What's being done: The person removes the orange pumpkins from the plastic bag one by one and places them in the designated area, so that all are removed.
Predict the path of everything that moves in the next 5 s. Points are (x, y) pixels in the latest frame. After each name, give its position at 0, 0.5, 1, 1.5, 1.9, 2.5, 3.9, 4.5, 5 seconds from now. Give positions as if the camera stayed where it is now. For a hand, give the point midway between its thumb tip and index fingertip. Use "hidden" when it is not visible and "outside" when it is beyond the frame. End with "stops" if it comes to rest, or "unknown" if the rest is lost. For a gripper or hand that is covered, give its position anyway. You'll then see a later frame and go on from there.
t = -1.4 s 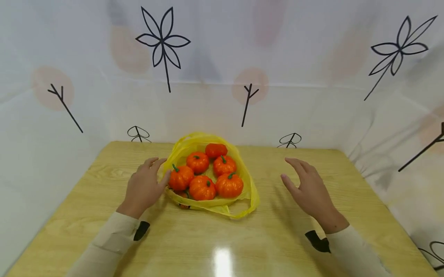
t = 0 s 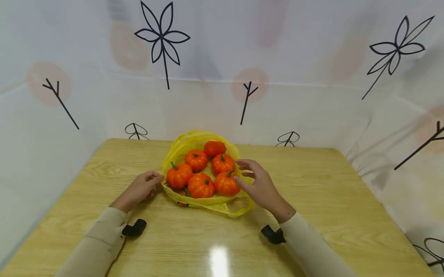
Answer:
small orange pumpkin: (227, 184) (227, 184) (227, 184) (228, 184) (228, 184) (228, 185) (237, 173) (245, 165) (250, 161)
right hand: (241, 171) (238, 175) (237, 180) (237, 182) (235, 184) (234, 185) (243, 175) (251, 167) (257, 163)

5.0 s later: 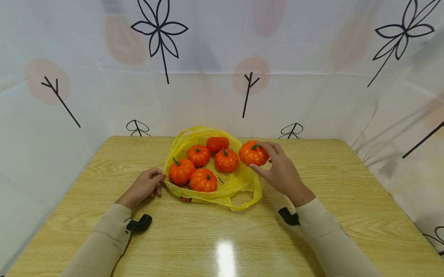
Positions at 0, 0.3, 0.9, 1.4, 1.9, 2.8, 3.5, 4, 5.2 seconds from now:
small orange pumpkin: (253, 154) (256, 152) (264, 152) (266, 155) (267, 159) (265, 163) stops
right hand: (260, 156) (263, 154) (270, 152) (273, 154) (273, 158) (271, 162) (270, 162) (270, 156) (248, 157)

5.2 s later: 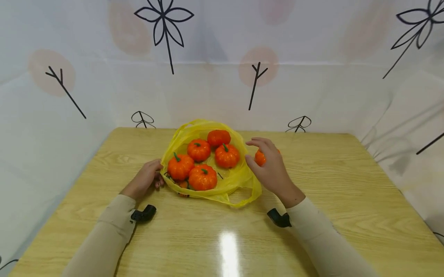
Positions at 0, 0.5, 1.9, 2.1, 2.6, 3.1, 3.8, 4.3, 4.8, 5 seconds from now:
small orange pumpkin: (203, 178) (203, 178) (203, 178) (203, 178) (202, 180) (202, 180) (202, 180) (205, 176) (216, 172) (219, 172)
right hand: (253, 151) (240, 155) (207, 179) (206, 180) (206, 182) (208, 183) (209, 185) (213, 181) (223, 178) (226, 178)

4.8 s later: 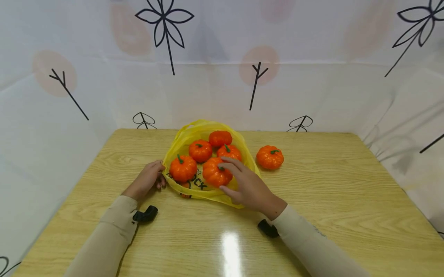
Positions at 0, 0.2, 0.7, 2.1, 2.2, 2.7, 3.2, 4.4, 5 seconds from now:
small orange pumpkin: (217, 172) (220, 172) (225, 170) (245, 153) (248, 152) (256, 146) (266, 142) (282, 138) (288, 138)
right hand: (225, 178) (228, 178) (233, 177) (256, 159) (258, 158) (265, 152) (274, 147) (290, 140) (296, 140)

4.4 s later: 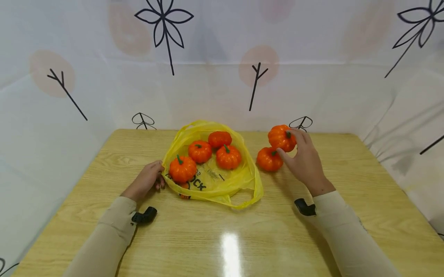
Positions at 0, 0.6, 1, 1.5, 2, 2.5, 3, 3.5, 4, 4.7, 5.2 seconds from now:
small orange pumpkin: (282, 138) (287, 139) (289, 141) (289, 144) (289, 146) (290, 148) stops
right hand: (290, 141) (296, 141) (298, 142) (297, 144) (298, 145) (299, 147) (299, 148) (296, 150) (296, 150) (289, 145) (274, 148)

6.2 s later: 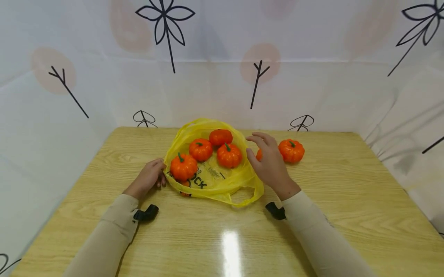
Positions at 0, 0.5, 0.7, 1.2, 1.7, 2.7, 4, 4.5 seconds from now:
small orange pumpkin: (229, 156) (229, 156) (229, 156) (229, 156) (229, 156) (228, 156) (224, 160) (222, 162)
right hand: (253, 145) (242, 146) (238, 146) (233, 149) (234, 154) (235, 155) (232, 161) (231, 163)

